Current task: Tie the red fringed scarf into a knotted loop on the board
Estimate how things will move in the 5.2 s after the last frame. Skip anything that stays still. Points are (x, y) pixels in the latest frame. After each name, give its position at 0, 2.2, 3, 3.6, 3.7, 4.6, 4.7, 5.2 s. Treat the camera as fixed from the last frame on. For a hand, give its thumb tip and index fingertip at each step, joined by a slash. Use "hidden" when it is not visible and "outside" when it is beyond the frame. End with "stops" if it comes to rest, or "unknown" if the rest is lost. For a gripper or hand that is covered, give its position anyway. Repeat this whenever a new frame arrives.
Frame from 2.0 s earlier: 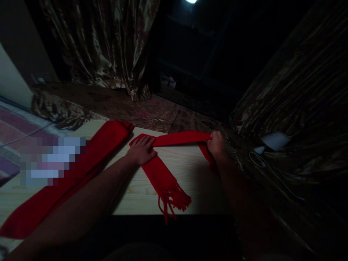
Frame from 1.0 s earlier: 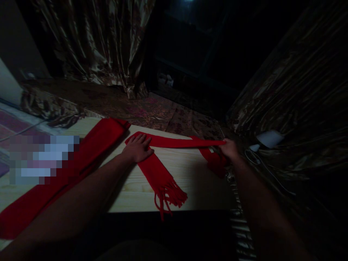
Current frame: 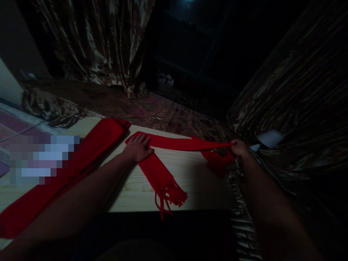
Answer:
red fringed scarf: (184, 144) (180, 148) (182, 152) (173, 153) (166, 159) (170, 165) (170, 166) (163, 173)

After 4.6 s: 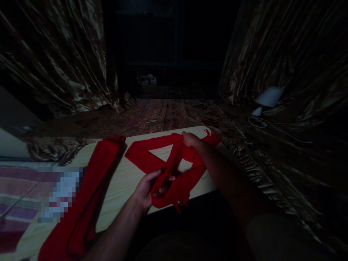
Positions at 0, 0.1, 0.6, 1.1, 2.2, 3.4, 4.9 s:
red fringed scarf: (173, 161) (173, 162) (167, 171) (161, 167) (159, 160) (170, 168) (165, 172)
left hand: (163, 171)/(170, 173) (164, 172)/(172, 176) (144, 198)/(167, 188) (133, 186)/(140, 176) unknown
right hand: (185, 141)/(182, 135) (184, 141)/(181, 135) (182, 141)/(181, 136) (181, 139)/(183, 135) (204, 149)/(201, 144) (203, 144)/(207, 145) (172, 186)/(169, 180)

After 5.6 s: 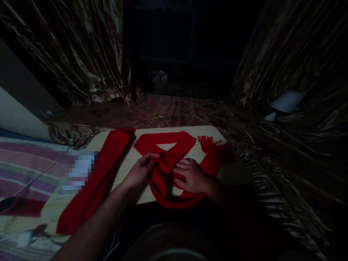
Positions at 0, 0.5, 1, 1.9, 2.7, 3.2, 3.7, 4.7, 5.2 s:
red fringed scarf: (169, 162) (170, 160) (170, 159) (165, 157) (166, 153) (170, 157) (175, 155) (169, 154) (167, 153)
left hand: (161, 163)/(159, 158) (164, 175)/(168, 167) (167, 164)/(167, 161) (162, 149)/(161, 154) (167, 162)/(168, 154) (165, 158)/(165, 153) (165, 158)/(165, 152) (166, 162)/(166, 157) (163, 163)/(165, 159)
right hand: (176, 181)/(172, 173) (173, 184)/(174, 172) (171, 161)/(173, 157) (161, 170)/(160, 168) (168, 160)/(167, 147) (185, 167)/(179, 164) (208, 156)/(208, 153) (165, 158)/(159, 143) (172, 152)/(168, 149)

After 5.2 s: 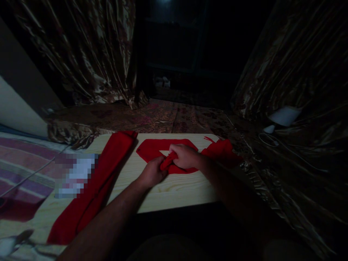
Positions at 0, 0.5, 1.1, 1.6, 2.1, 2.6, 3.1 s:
red fringed scarf: (170, 159) (175, 161) (176, 160) (182, 159) (183, 160) (180, 162) (184, 160)
left hand: (165, 170)/(167, 165) (163, 172)/(164, 170) (164, 172)/(166, 164) (170, 176)/(175, 164) (169, 170)/(173, 159) (168, 171)/(170, 161) (168, 171)/(170, 161)
right hand: (175, 159)/(171, 155) (183, 187)/(182, 182) (176, 183)/(176, 183) (191, 150)/(189, 147) (196, 149)/(196, 147) (195, 149)/(194, 145) (215, 145)/(217, 140)

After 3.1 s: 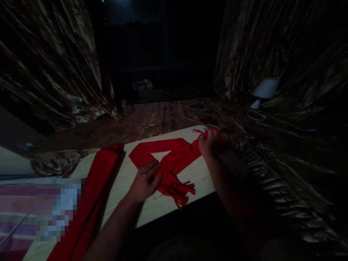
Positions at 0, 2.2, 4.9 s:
left hand: (160, 175)/(161, 164) (160, 176)/(162, 166) (142, 164)/(143, 168)
right hand: (202, 136)/(203, 130) (200, 123)/(200, 123) (221, 135)/(217, 137)

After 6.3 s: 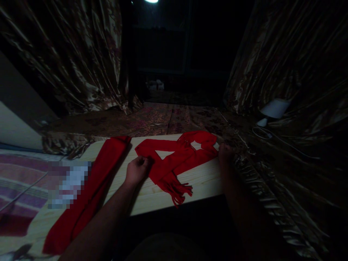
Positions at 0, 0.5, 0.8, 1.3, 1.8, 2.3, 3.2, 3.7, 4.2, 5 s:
red fringed scarf: (175, 161) (175, 161) (176, 160) (175, 161) (175, 164) (176, 163) (173, 168) (171, 172) (165, 173) (173, 161)
left hand: (149, 159)/(149, 163) (163, 173)/(166, 164) (163, 172)/(165, 164) (163, 170)/(165, 163) (162, 171)/(165, 160) (162, 174)/(168, 167) (163, 175)/(168, 166) (162, 179)/(163, 162) (161, 177)/(165, 171) (161, 176)/(165, 174)
right hand: (223, 145)/(219, 148) (206, 146)/(204, 147) (188, 159)/(186, 155) (191, 156)/(192, 154) (177, 173)/(177, 169) (171, 183)/(170, 179) (180, 170)/(177, 164) (157, 175)/(157, 176) (170, 182)/(163, 172) (213, 123)/(215, 127)

